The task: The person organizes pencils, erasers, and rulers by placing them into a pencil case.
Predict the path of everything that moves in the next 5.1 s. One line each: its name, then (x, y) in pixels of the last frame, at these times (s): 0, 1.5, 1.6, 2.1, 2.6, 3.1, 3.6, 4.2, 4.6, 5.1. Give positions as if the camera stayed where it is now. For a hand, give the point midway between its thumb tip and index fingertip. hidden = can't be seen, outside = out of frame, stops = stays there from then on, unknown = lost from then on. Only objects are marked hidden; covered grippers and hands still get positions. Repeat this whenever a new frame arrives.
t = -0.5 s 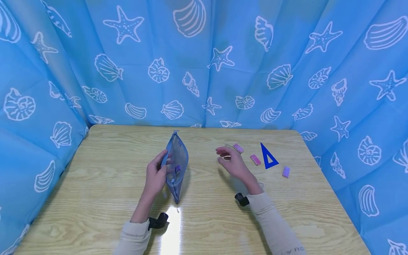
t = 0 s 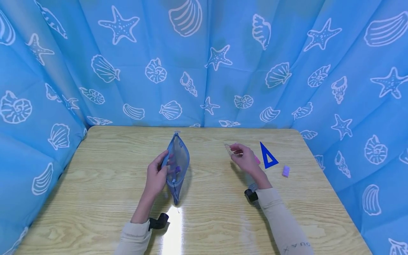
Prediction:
light pink eraser: hidden (237, 147) (237, 148) (236, 148) (236, 146) (230, 146) (224, 148) (210, 152) (200, 152) (190, 155)
right hand: (233, 150) (239, 149) (239, 149) (240, 148) (239, 146) (233, 146) (227, 149) (214, 152) (205, 152) (196, 155)

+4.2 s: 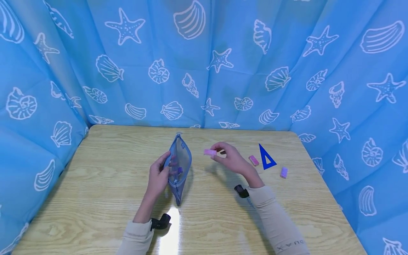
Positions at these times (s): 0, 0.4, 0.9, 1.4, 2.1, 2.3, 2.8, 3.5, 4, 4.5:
light pink eraser: (210, 152) (201, 152) (191, 155) (184, 161) (184, 166) (181, 173) stops
right hand: (214, 153) (205, 152) (196, 154) (190, 160) (187, 165) (188, 165) (201, 162) (228, 161) (250, 155) (255, 160)

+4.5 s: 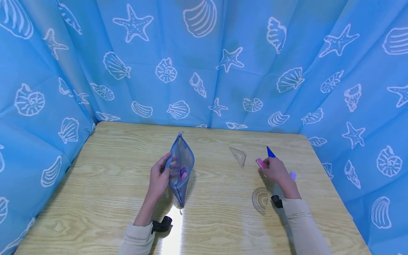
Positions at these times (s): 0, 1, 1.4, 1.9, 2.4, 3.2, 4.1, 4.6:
darker pink eraser: (261, 164) (257, 161) (254, 158) (247, 159) (236, 160) (221, 156) (202, 153) (196, 152)
right hand: (262, 164) (259, 162) (257, 159) (250, 160) (240, 160) (225, 157) (208, 154) (201, 152)

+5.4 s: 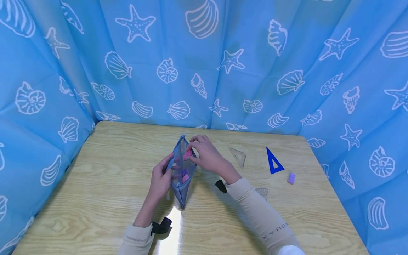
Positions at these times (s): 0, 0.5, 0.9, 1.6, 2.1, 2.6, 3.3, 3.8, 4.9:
darker pink eraser: (187, 154) (183, 166) stops
clear protractor: (263, 194) (263, 194) (263, 194) (263, 194) (263, 194) (263, 194) (261, 200) (261, 200) (253, 192)
right hand: (192, 154) (191, 152) (202, 151) (230, 168) (257, 182) (261, 189) (261, 193) (262, 195) (264, 197)

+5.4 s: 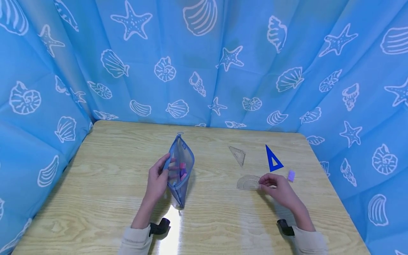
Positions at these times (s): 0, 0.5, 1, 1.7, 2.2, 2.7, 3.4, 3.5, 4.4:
clear protractor: (250, 183) (252, 179) (251, 180) (246, 181) (238, 181) (225, 170) (206, 154) (204, 153) (188, 156)
right hand: (260, 183) (260, 174) (258, 169) (251, 166) (243, 166) (229, 157) (209, 141) (207, 141) (193, 145)

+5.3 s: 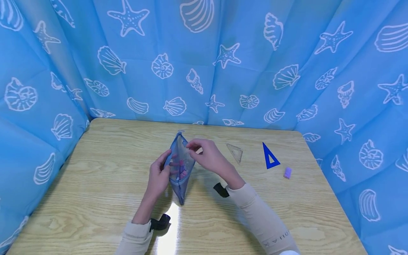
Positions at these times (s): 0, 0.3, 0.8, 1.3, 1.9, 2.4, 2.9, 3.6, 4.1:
clear triangle ruler: (236, 152) (236, 152) (234, 150) (232, 149) (239, 147) (239, 147) (239, 151) (232, 154) (226, 155)
right hand: (192, 149) (203, 150) (222, 150) (235, 151) (241, 148) (241, 148) (243, 147) (236, 147) (231, 147)

